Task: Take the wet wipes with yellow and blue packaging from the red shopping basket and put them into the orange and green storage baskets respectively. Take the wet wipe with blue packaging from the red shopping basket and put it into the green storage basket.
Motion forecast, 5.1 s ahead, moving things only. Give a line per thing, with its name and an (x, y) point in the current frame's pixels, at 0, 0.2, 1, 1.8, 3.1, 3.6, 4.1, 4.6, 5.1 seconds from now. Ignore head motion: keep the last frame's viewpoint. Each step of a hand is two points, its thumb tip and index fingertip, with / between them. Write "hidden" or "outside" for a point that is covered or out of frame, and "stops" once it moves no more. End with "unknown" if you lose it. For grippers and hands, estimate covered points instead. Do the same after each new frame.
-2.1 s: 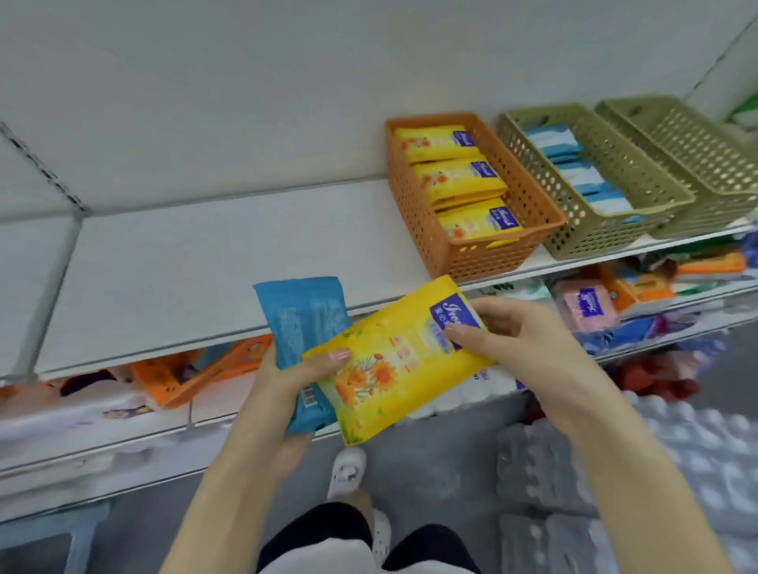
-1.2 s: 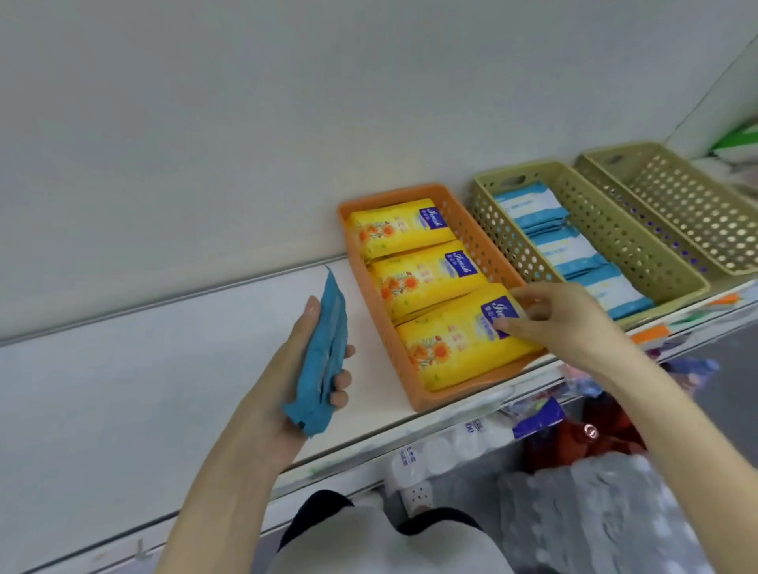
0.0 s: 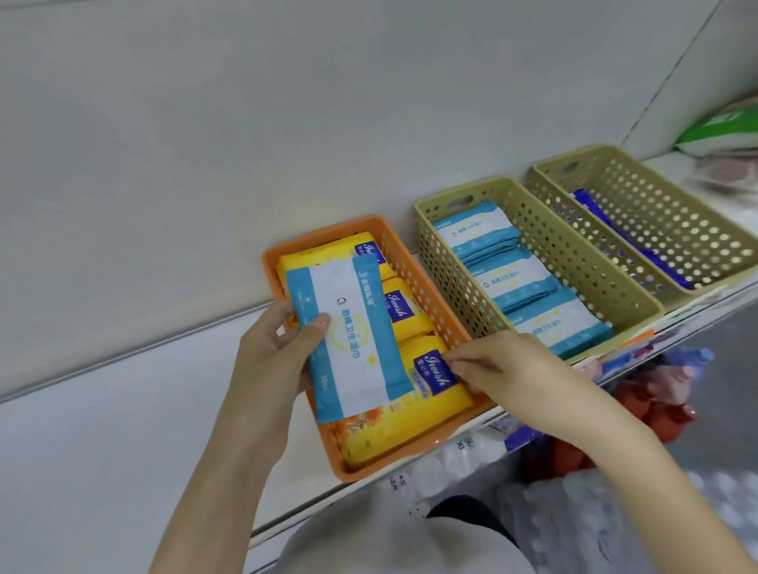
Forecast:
yellow wet wipes pack: (409, 408) (420, 394) (420, 394) (420, 394) (420, 394) hidden hidden hidden hidden
blue and white wet wipes pack: (347, 337) (364, 337) (601, 256) (521, 274) (571, 326) hidden hidden hidden hidden
left hand: (328, 313)/(327, 297) (345, 312)/(348, 294) (503, 268)/(505, 255) (524, 296)/(478, 258) outside/(13, 563) unknown
right hand: (449, 359)/(442, 375) (479, 310)/(462, 312) (612, 236)/(599, 221) (508, 262)/(500, 242) (180, 502)/(147, 432) outside outside outside outside

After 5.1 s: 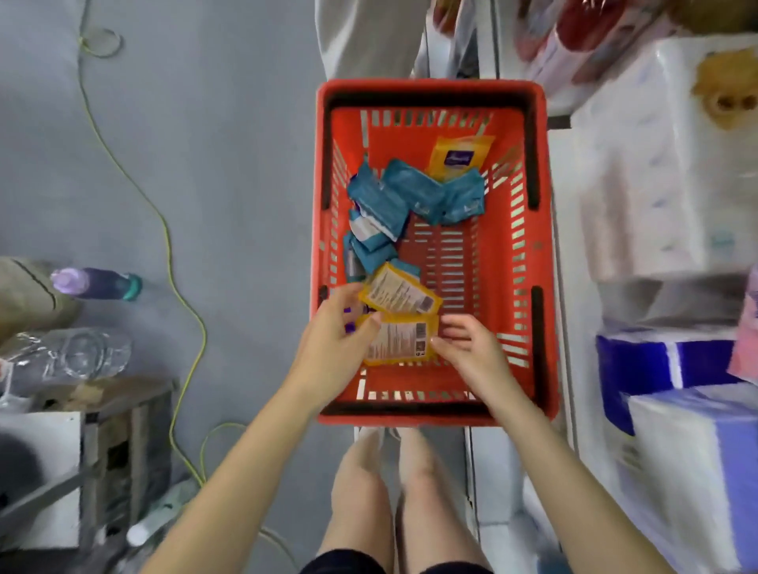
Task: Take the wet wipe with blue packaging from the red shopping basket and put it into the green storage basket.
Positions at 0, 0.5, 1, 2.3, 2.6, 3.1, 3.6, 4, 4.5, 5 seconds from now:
blue and white wet wipes pack: (378, 199) (378, 199) (375, 198) (468, 355) hidden hidden hidden hidden hidden hidden
blue and white wet wipes pack: (372, 254) (372, 254) (368, 256) (347, 343) outside hidden hidden hidden hidden hidden
left hand: (379, 311)/(377, 285) (384, 266)/(364, 250) (377, 243)/(369, 251) (310, 337)/(347, 333) outside/(384, 550) unknown
right hand: (428, 338)/(437, 318) (409, 240)/(411, 237) (385, 203)/(391, 214) (505, 369)/(504, 402) unknown

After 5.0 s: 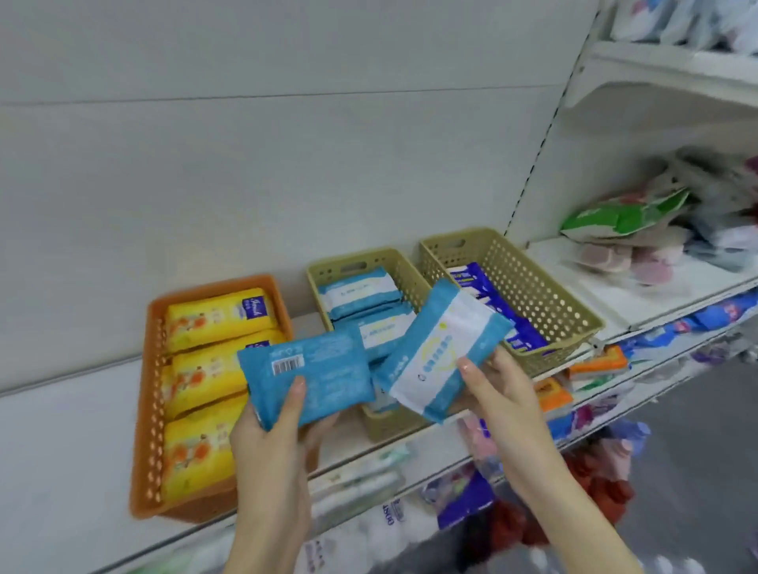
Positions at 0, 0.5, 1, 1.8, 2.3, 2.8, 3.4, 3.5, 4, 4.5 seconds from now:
blue and white wet wipes pack: (442, 349) (405, 374) (404, 379) stops
blue and white wet wipes pack: (308, 375) (281, 376) (307, 340) (369, 307) (380, 319) (391, 327) (365, 288) (369, 283) (366, 267) (355, 287)
left hand: (295, 375)/(289, 357) (267, 381)/(254, 369) (291, 342)/(283, 334) (356, 290)/(337, 289) (351, 306)/(316, 288) (376, 324)/(365, 307) (324, 288)/(324, 289) (334, 296)/(333, 301) (318, 297)/(321, 282) (336, 305)/(309, 280)
right hand: (457, 359)/(452, 343) (391, 362)/(384, 354) (392, 363)/(384, 354) (385, 314)/(389, 297) (390, 308)/(395, 299) (415, 303)/(402, 312) (395, 295)/(379, 301) (393, 277)/(380, 281) (384, 250)/(381, 249) (371, 289)/(376, 263)

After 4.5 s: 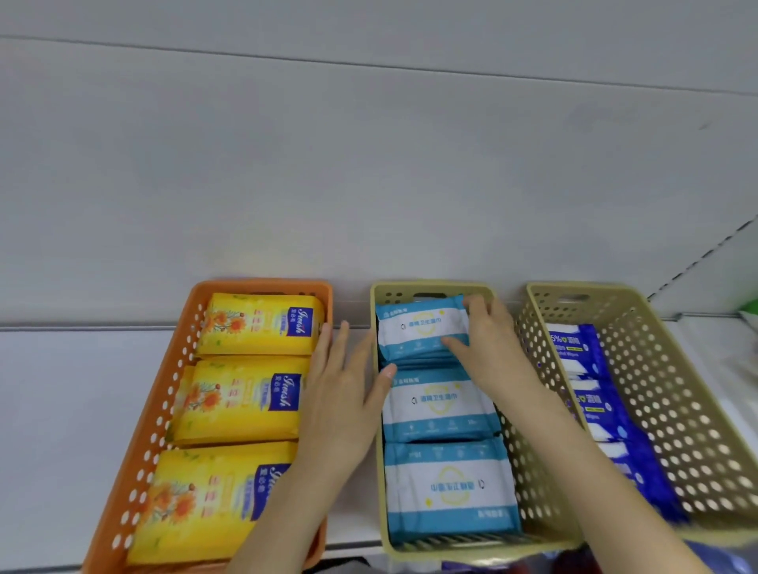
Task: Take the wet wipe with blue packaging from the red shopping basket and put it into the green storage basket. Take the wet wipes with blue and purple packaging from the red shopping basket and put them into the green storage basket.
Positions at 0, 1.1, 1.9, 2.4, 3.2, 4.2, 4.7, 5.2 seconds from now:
left hand: (391, 360)/(369, 314) (380, 357)/(365, 318) outside outside outside outside outside outside
right hand: (444, 336)/(461, 303) (404, 401)/(419, 363) outside outside outside outside outside outside

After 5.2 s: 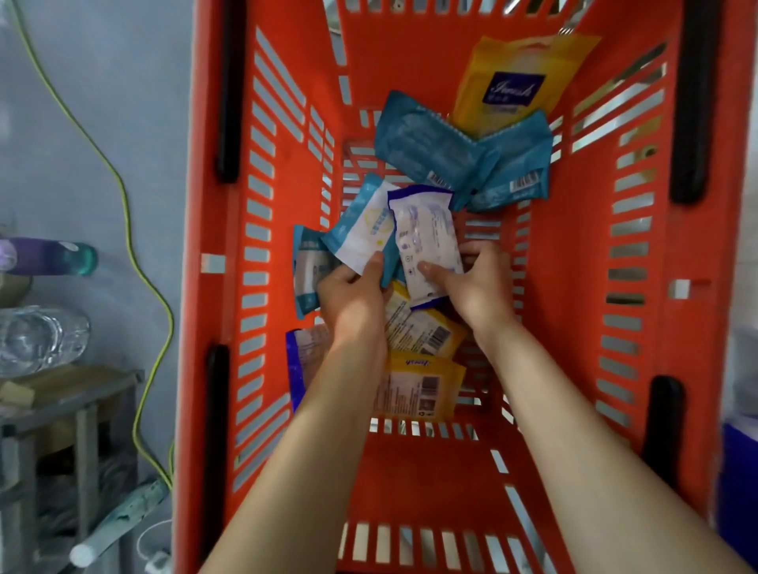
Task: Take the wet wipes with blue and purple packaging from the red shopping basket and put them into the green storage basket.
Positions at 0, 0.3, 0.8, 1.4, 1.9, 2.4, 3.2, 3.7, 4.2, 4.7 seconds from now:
blue and white wet wipes pack: (365, 231) (360, 240) (373, 379) hidden hidden hidden hidden hidden hidden hidden
purple and white alcohol wipes pack: (425, 244) (425, 246) (638, 405) hidden hidden hidden hidden hidden hidden hidden
left hand: (377, 251)/(382, 253) (379, 256)/(386, 240) (346, 463)/(411, 430) unknown
right hand: (413, 261)/(454, 248) (416, 258)/(434, 260) (615, 392)/(619, 338) unknown

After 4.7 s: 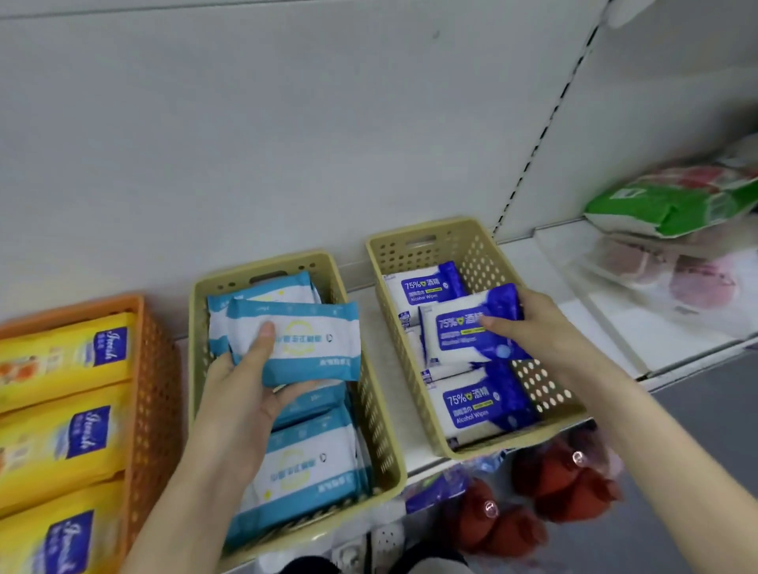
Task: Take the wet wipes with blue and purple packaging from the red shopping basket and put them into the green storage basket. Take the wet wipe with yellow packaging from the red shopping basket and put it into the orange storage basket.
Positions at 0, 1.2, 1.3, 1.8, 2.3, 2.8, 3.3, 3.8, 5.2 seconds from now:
blue and white wet wipes pack: (294, 341) (294, 386) (298, 395) (260, 402) (279, 459) (294, 471) (295, 470) (261, 514) hidden
purple and white alcohol wipes pack: (474, 330) (446, 352) (446, 352) (446, 352) (446, 352) (446, 352) (446, 352) (446, 352) hidden
left hand: (271, 324)/(279, 309) (261, 383)/(273, 368) (259, 389)/(275, 375) (240, 452)/(248, 414) (200, 447)/(204, 435) (187, 497)/(191, 451) (196, 501)/(217, 448) outside/(142, 546) unknown
right hand: (480, 319)/(484, 305) (437, 309)/(432, 299) (381, 336)/(367, 314) (268, 434)/(263, 401) (271, 447)/(238, 424) (275, 467)/(254, 441) (275, 477)/(266, 438) (231, 470)/(215, 429) unknown

